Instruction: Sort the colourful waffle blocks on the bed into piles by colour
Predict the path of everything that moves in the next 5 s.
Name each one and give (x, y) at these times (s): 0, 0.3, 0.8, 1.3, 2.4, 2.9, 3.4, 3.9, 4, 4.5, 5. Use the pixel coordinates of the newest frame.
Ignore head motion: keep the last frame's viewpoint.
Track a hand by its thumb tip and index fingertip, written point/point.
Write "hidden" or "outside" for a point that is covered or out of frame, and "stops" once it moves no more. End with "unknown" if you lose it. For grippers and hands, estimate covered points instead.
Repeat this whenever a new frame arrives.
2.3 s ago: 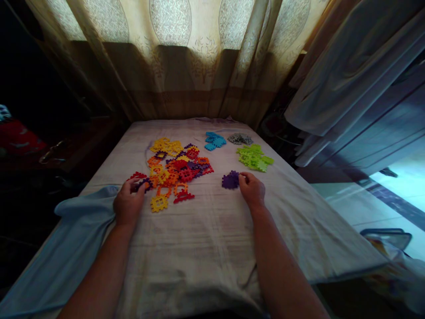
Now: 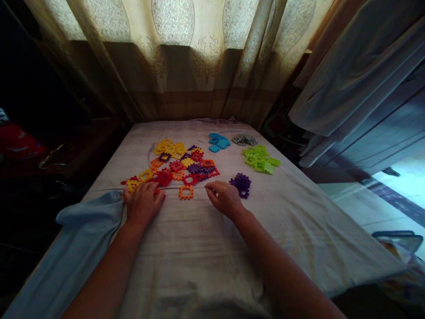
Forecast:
solid purple square block: hidden hidden (163, 180) (162, 181) (239, 171) (243, 173) (247, 174) stops
purple open frame block: hidden hidden hidden hidden (209, 170) (209, 170) (208, 167) (213, 162) (222, 164) (230, 167) (239, 171)
red square window block: hidden hidden (180, 194) (188, 197) (188, 197) (188, 197) (188, 197) (188, 197) (188, 197) (188, 197) (186, 205)
right hand: (207, 189)/(203, 189) (168, 184)/(165, 172) (171, 200)/(173, 191) (164, 186)/(160, 177) (234, 173)/(236, 167) (225, 168)/(226, 165) (208, 163)/(209, 162) (212, 167)/(214, 163) (219, 166)/(222, 163) (227, 169)/(229, 166) (191, 189)/(190, 185)

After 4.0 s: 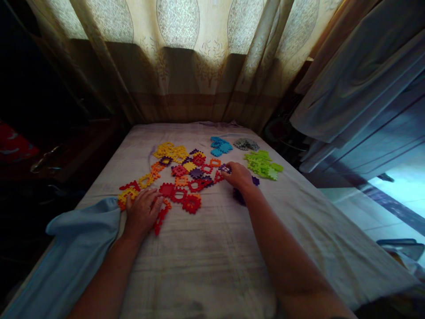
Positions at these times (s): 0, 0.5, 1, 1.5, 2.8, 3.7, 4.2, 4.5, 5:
purple open frame block: (226, 169) (234, 173) (244, 177) (244, 177) hidden hidden hidden hidden hidden
purple open frame block: (206, 181) (206, 181) (206, 181) (204, 182) (234, 180) hidden hidden hidden hidden
solid purple square block: (196, 174) (196, 174) (196, 174) (196, 174) (196, 174) (200, 170) (231, 181) hidden hidden
red square window block: (191, 204) (191, 204) (188, 213) stops
right hand: (223, 172)/(225, 168) (231, 175)/(232, 171) (194, 196)/(192, 191) (207, 187)/(205, 178) (197, 189)/(194, 187) (200, 176)/(200, 167) (229, 184)/(226, 178) (202, 179)/(199, 175) (188, 176)/(188, 175)

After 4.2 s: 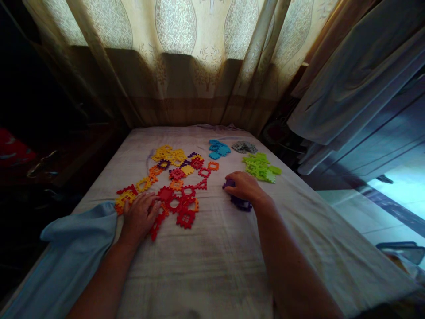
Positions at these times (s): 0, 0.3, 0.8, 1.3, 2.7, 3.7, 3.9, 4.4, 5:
small purple waffle block: hidden hidden hidden (175, 174) (242, 181) hidden hidden hidden hidden
purple triangle block: (193, 155) (193, 155) (193, 155) (193, 155) (193, 155) (192, 158) (192, 153) (227, 168) hidden
red square lattice block: (177, 175) (177, 175) (177, 175) (178, 178) (179, 184) stops
right hand: (227, 188)/(224, 181) (200, 183)/(197, 179) (186, 180)/(186, 179) (177, 181)/(178, 175) (239, 181)/(242, 184) (193, 160)/(192, 156) (193, 154)/(193, 152) (228, 167)/(226, 169) (211, 165)/(208, 165)

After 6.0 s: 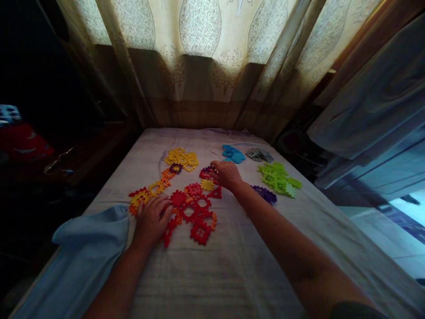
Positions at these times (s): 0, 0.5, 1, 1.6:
purple triangle block: (210, 169) (259, 191) hidden hidden
right hand: (210, 172)/(211, 166) (259, 194)/(259, 193) (198, 175)/(197, 174) (180, 172)/(182, 170)

